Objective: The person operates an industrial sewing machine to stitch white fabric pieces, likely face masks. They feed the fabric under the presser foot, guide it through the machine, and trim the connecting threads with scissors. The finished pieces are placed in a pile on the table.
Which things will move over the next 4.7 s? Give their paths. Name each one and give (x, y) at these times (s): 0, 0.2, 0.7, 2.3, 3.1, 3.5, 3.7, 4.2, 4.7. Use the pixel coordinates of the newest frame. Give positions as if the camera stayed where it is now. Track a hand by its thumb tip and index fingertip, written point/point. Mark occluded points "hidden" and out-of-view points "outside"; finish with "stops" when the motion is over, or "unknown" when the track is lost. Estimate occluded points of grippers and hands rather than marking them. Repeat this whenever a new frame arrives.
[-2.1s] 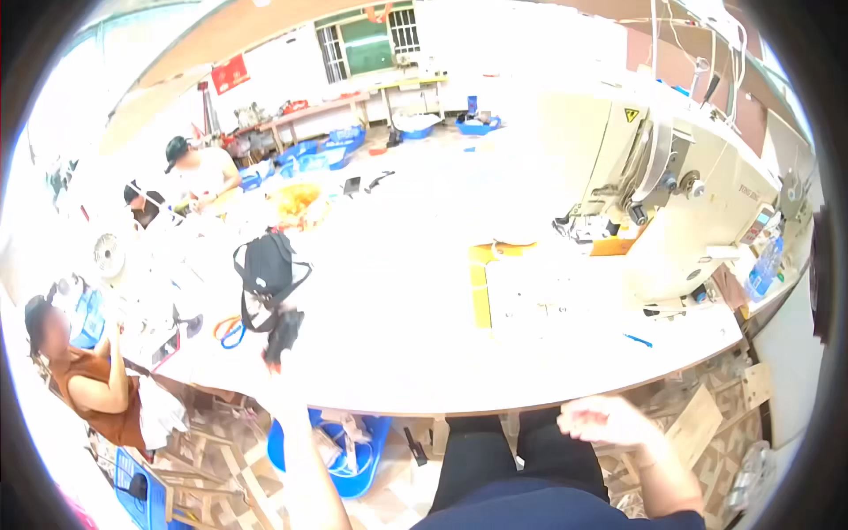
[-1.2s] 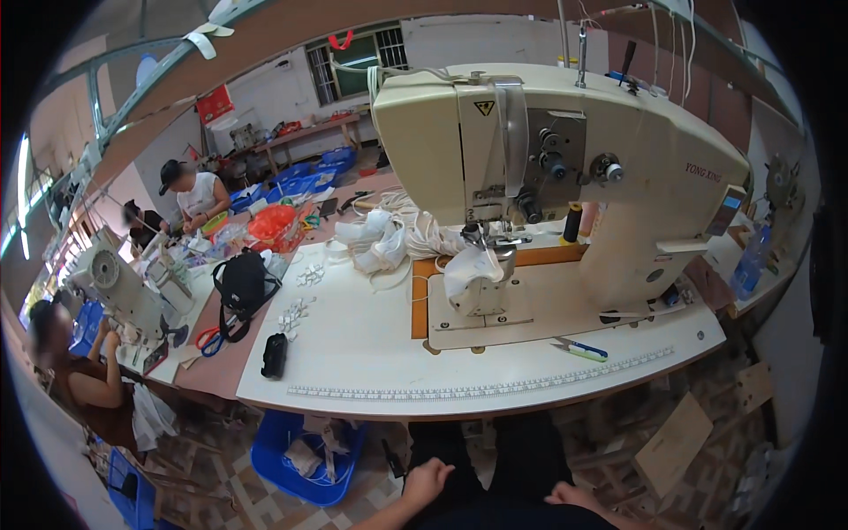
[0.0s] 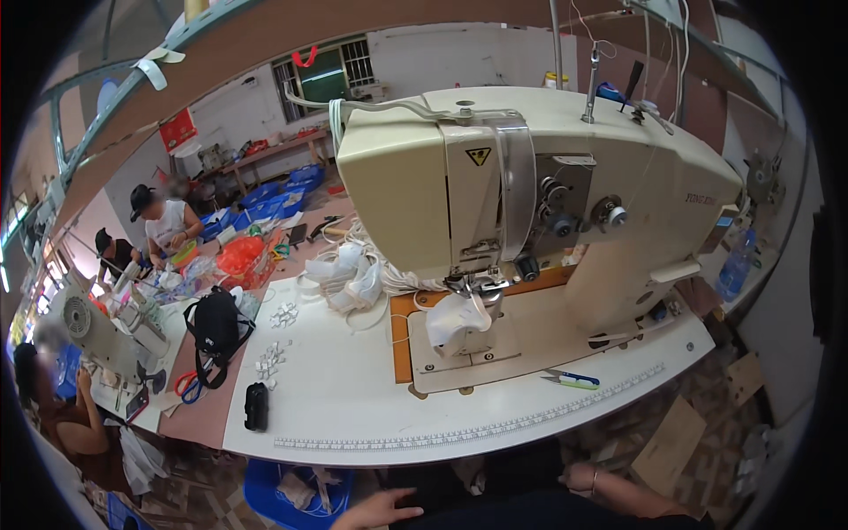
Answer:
white fabric piece: (454, 318) (454, 318) (475, 315) (478, 311) (460, 311) (452, 310) stops
left hand: (417, 508)/(414, 496) (437, 382)/(435, 357) (461, 334)/(476, 321) (462, 327)/(474, 314) (454, 328)/(465, 318) (463, 354)/(467, 344) (467, 351)/(474, 342) (608, 383)/(610, 355) (630, 375)/(612, 349)
right hand: (552, 480)/(561, 479) (534, 424)/(529, 432) (490, 327)/(485, 336) (491, 329)/(494, 318) (553, 301)/(559, 300) (701, 307)/(700, 309) (759, 241)/(757, 236) (737, 220)/(728, 216) (773, 164)/(765, 159)

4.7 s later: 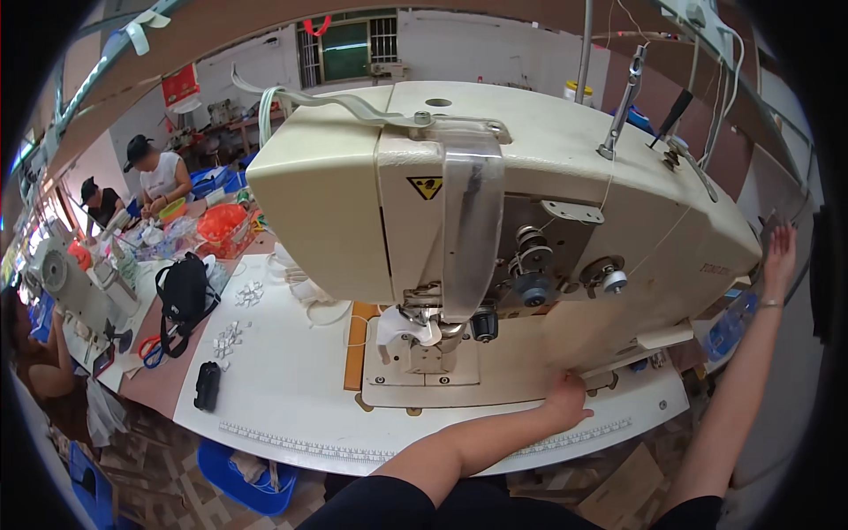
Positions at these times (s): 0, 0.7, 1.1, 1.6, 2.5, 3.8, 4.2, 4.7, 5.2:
left hand: (583, 411)/(568, 381) (579, 409)/(566, 381) (581, 413)/(569, 386) (577, 411)/(566, 385) (579, 414)/(565, 387) (389, 328)/(404, 326) (390, 337)/(404, 328) stops
right hand: (780, 227)/(772, 219) (756, 242)/(746, 234) (763, 217)/(754, 217) (758, 206)/(747, 212) (757, 249)/(750, 243) (750, 254)/(746, 248) stops

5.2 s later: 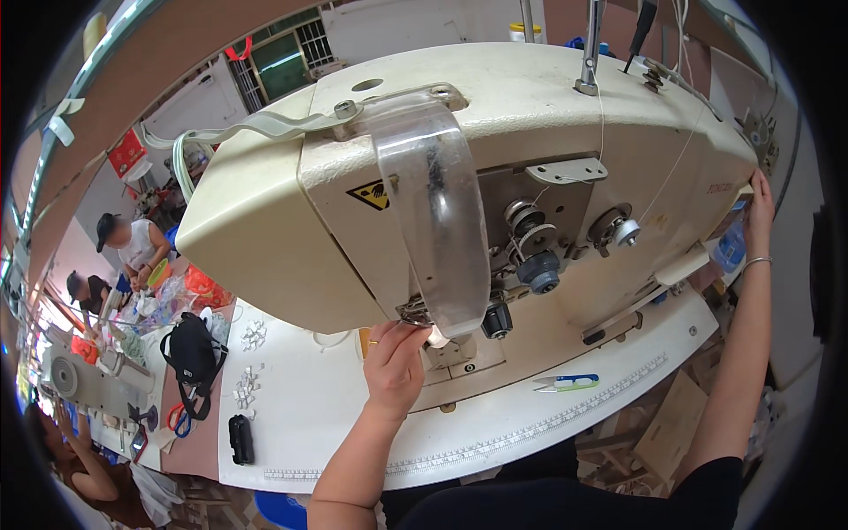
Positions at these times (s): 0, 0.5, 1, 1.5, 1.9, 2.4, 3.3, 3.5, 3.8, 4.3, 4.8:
white fabric piece: (433, 337) (438, 331) (439, 327) (438, 320) (444, 320) (440, 324) (433, 317) (434, 318) (419, 313) (411, 364) (412, 361)
left hand: (414, 341)/(425, 329) (415, 339)/(426, 328) (418, 339)/(427, 329) (418, 339)/(428, 328) (419, 337)/(429, 328) (414, 334)/(427, 328) (410, 323)/(416, 324) (410, 320)/(412, 322) (404, 312)/(403, 305) (416, 327)/(413, 306) (421, 321)/(416, 303)
right hand: (756, 172)/(751, 165) (754, 182)/(749, 173) (744, 230)/(746, 220) (515, 277)/(564, 250) (505, 323)/(532, 301) (458, 341)/(447, 333) (458, 341)/(450, 330) (458, 343)/(449, 332) (483, 325)/(488, 313) (612, 300)/(610, 289) (758, 159)/(749, 152)

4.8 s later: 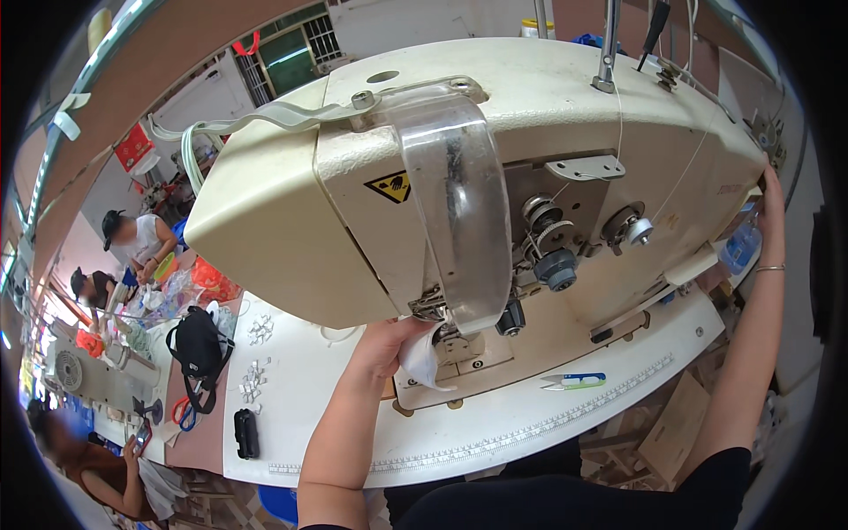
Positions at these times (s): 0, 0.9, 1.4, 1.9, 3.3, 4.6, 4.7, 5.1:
white fabric piece: (420, 358) (419, 352) (421, 351) (452, 353) (449, 347) (445, 345) stops
left hand: (430, 319)/(425, 300) (430, 314)/(430, 295) (430, 309)/(431, 292) (432, 337)/(431, 330) (441, 337)/(421, 310) (434, 328)/(418, 310) (433, 330)/(416, 311) (440, 345)/(412, 321)
right hand: (764, 161)/(755, 154) (767, 185)/(752, 174) (769, 192)/(758, 185) (479, 348)/(473, 346) (469, 345)/(466, 343) (461, 350)/(462, 347) stops

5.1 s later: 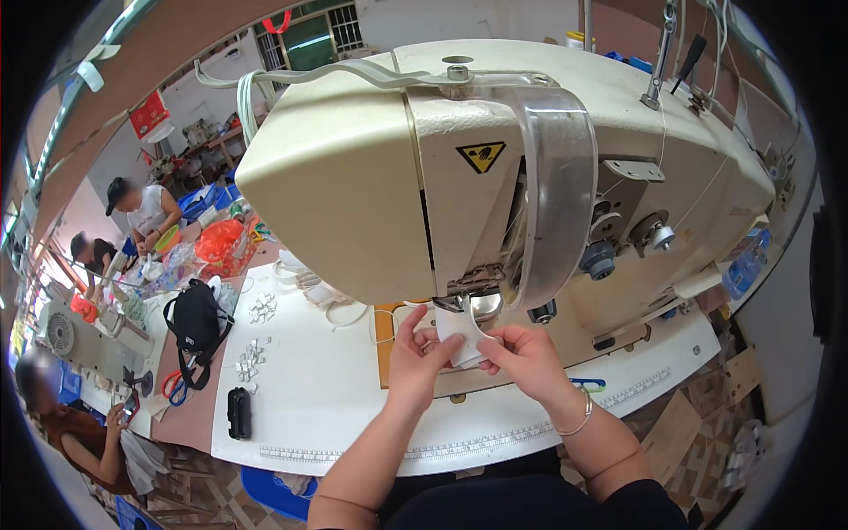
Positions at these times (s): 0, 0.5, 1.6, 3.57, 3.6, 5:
white fabric piece: (458, 334) (454, 326) (452, 324) (455, 308) (456, 309) (424, 312)
left hand: (454, 336)/(426, 310) (456, 338)/(442, 321) (454, 324)/(439, 318) (446, 302)/(449, 296) (447, 302)/(449, 296) (446, 311)/(438, 299)
right hand: (482, 343)/(478, 346) (477, 334)/(472, 341) (492, 336)/(481, 323) (488, 325)/(485, 314) (491, 327)/(487, 313) (496, 339)/(498, 322)

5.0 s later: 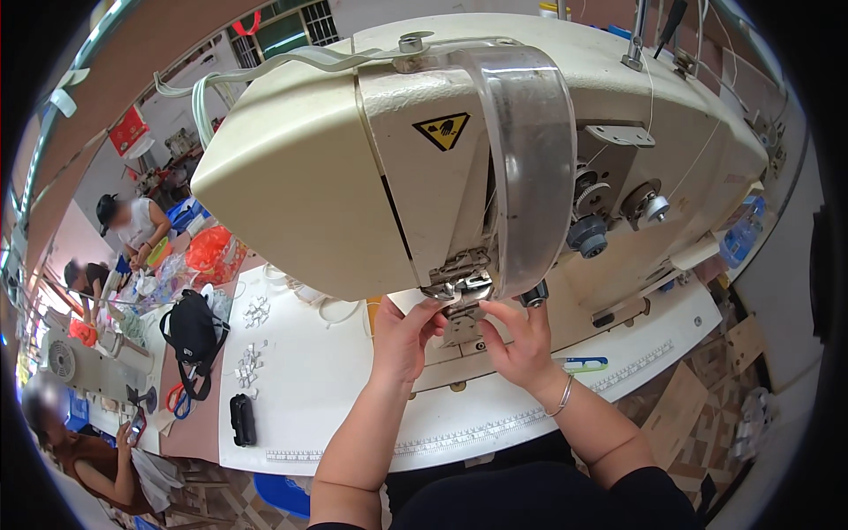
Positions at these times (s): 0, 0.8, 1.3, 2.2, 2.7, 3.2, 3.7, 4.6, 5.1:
white fabric piece: (413, 302) (415, 331) (436, 318) (433, 296) (423, 299) (416, 298) (379, 349) (405, 401) (403, 396)
left hand: (435, 299)/(427, 288) (460, 368)/(460, 361) (447, 344)/(456, 331) (432, 316)/(441, 305) (424, 301)/(424, 293) (422, 303)/(416, 288) (367, 331)/(379, 312) (387, 382)/(397, 359) (381, 377)/(386, 354)
right hand: (490, 323)/(490, 306) (461, 327)/(457, 333) (467, 320)/(461, 328) (491, 323)/(481, 329) unknown

